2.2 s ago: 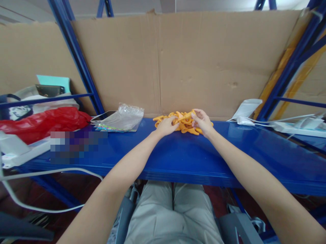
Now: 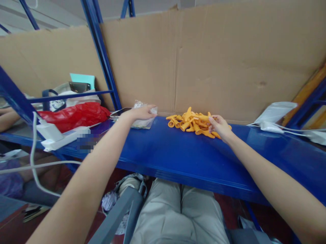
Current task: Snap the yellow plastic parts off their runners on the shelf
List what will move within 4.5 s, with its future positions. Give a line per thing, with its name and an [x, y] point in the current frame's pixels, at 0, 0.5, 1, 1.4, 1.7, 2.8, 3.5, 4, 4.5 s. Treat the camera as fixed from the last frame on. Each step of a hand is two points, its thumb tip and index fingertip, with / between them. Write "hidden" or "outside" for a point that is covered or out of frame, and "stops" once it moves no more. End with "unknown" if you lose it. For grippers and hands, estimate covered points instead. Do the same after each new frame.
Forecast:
right hand: [204, 115]/[210, 118] [206, 115]/[212, 117] [208, 114]/[213, 115] [211, 114]/[212, 111] [207, 116]/[209, 112] [203, 120]/[206, 112] [205, 119]/[207, 113] [206, 117]/[207, 112] [208, 122]/[208, 115]

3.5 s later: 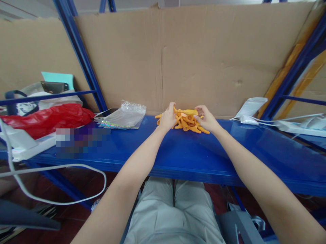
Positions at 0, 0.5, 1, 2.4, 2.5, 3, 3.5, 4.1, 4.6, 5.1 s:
yellow plastic corkscrew sleeve: [191, 112] [191, 113] [193, 114] [225, 120] [226, 122] [224, 122] [219, 117] stops
yellow T-shaped corkscrew handle: [175, 111] [176, 111] [175, 111] [178, 114] [178, 114] [176, 114] [175, 110] [179, 110] [180, 108] [191, 100]
left hand: [173, 115]/[176, 104] [174, 115]/[177, 105] [173, 115]/[175, 106] [172, 120]/[177, 117] [172, 119]/[178, 117] [172, 117]/[177, 114] [173, 117]/[178, 112] [176, 119]/[182, 111] [177, 114]/[184, 109] [191, 117]/[188, 120]
right hand: [192, 116]/[193, 109] [192, 113]/[193, 109] [195, 118]/[194, 112] [219, 122]/[221, 120] [220, 126]/[223, 123] [220, 126]/[223, 126] [214, 123]/[215, 122] [211, 105]/[207, 104] [178, 114]/[188, 119] [186, 107]/[193, 112]

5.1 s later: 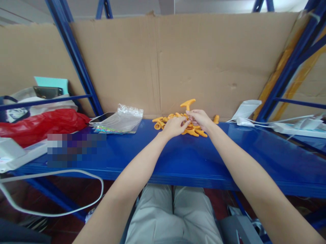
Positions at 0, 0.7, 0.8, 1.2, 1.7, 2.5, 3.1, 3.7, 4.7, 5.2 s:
yellow T-shaped corkscrew handle: [188, 104] [178, 99] [163, 97] [144, 119] [146, 120] stops
left hand: [188, 121]/[186, 123] [176, 107]/[176, 110] [162, 105]/[162, 108] [142, 123]/[143, 126] [144, 124]/[143, 129] [142, 123]/[142, 123] [150, 114]/[151, 114] [173, 125]/[176, 120] [170, 119]/[174, 112] [169, 118]/[171, 113]
right hand: [183, 111]/[191, 116] [186, 111]/[186, 111] [190, 112]/[189, 109] unknown

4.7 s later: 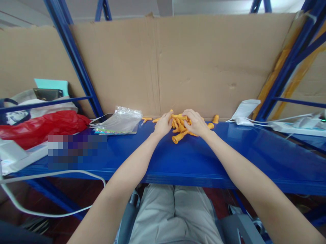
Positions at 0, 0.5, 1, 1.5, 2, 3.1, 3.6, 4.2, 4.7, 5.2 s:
yellow plastic corkscrew sleeve: [184, 117] [183, 114] [183, 115] [183, 116] [182, 115] [184, 118] [185, 119] [211, 108] [222, 124] [224, 123]
left hand: [170, 119]/[174, 112] [168, 118]/[171, 113] [169, 118]/[170, 113] [169, 119]/[171, 113] [168, 118]/[170, 113] [167, 119]/[169, 114] stops
right hand: [185, 120]/[179, 117] [184, 118]/[183, 110] [186, 116]/[182, 111] [186, 115]/[185, 110] [185, 117]/[182, 110] [184, 119]/[182, 111] [188, 120]/[182, 113] [210, 112]/[212, 104] [219, 127]/[220, 126] [217, 126]/[218, 124]

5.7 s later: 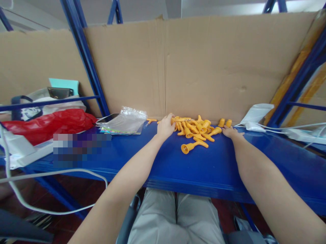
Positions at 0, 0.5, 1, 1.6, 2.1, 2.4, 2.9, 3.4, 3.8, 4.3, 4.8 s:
yellow plastic corkscrew sleeve: [229, 123] [221, 122] stops
yellow T-shaped corkscrew handle: [173, 119] [173, 120] [174, 117] [194, 111] [192, 112] [195, 112] [172, 104] [153, 117] [153, 116] [154, 120] [153, 120]
left hand: [173, 123]/[175, 118] [174, 123]/[176, 118] [171, 122]/[177, 117] [188, 123]/[188, 119] [186, 129]/[186, 130] [183, 123]/[183, 127] [166, 112]/[164, 114] [150, 121]/[147, 122] [150, 122]/[148, 122] [150, 122]/[151, 122] [148, 125]/[150, 124]
right hand: [222, 127]/[222, 125] [219, 127]/[218, 125] [212, 111]/[209, 111] [188, 118]/[190, 121] [186, 120]/[188, 122] [184, 116]/[184, 120] [186, 117]/[185, 120] [198, 128]/[195, 128] stops

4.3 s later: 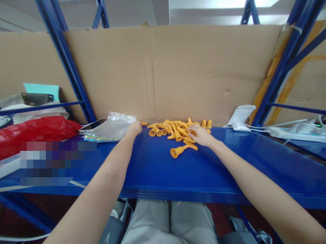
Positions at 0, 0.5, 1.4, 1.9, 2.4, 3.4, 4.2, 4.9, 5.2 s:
yellow plastic corkscrew: hidden hidden [184, 127] [178, 123] [174, 125] stops
left hand: [140, 127]/[142, 127] [139, 131]/[141, 128] [143, 113]/[143, 106] [168, 128]/[173, 120] [165, 126]/[166, 124] [164, 127]/[167, 121] [163, 127]/[163, 118] stops
right hand: [188, 133]/[185, 132] [189, 133]/[185, 131] [183, 134]/[180, 136] [182, 120]/[178, 123] [181, 123]/[178, 126] [179, 125]/[181, 124] [179, 128]/[178, 123] [181, 129]/[178, 121] [183, 128]/[178, 122]

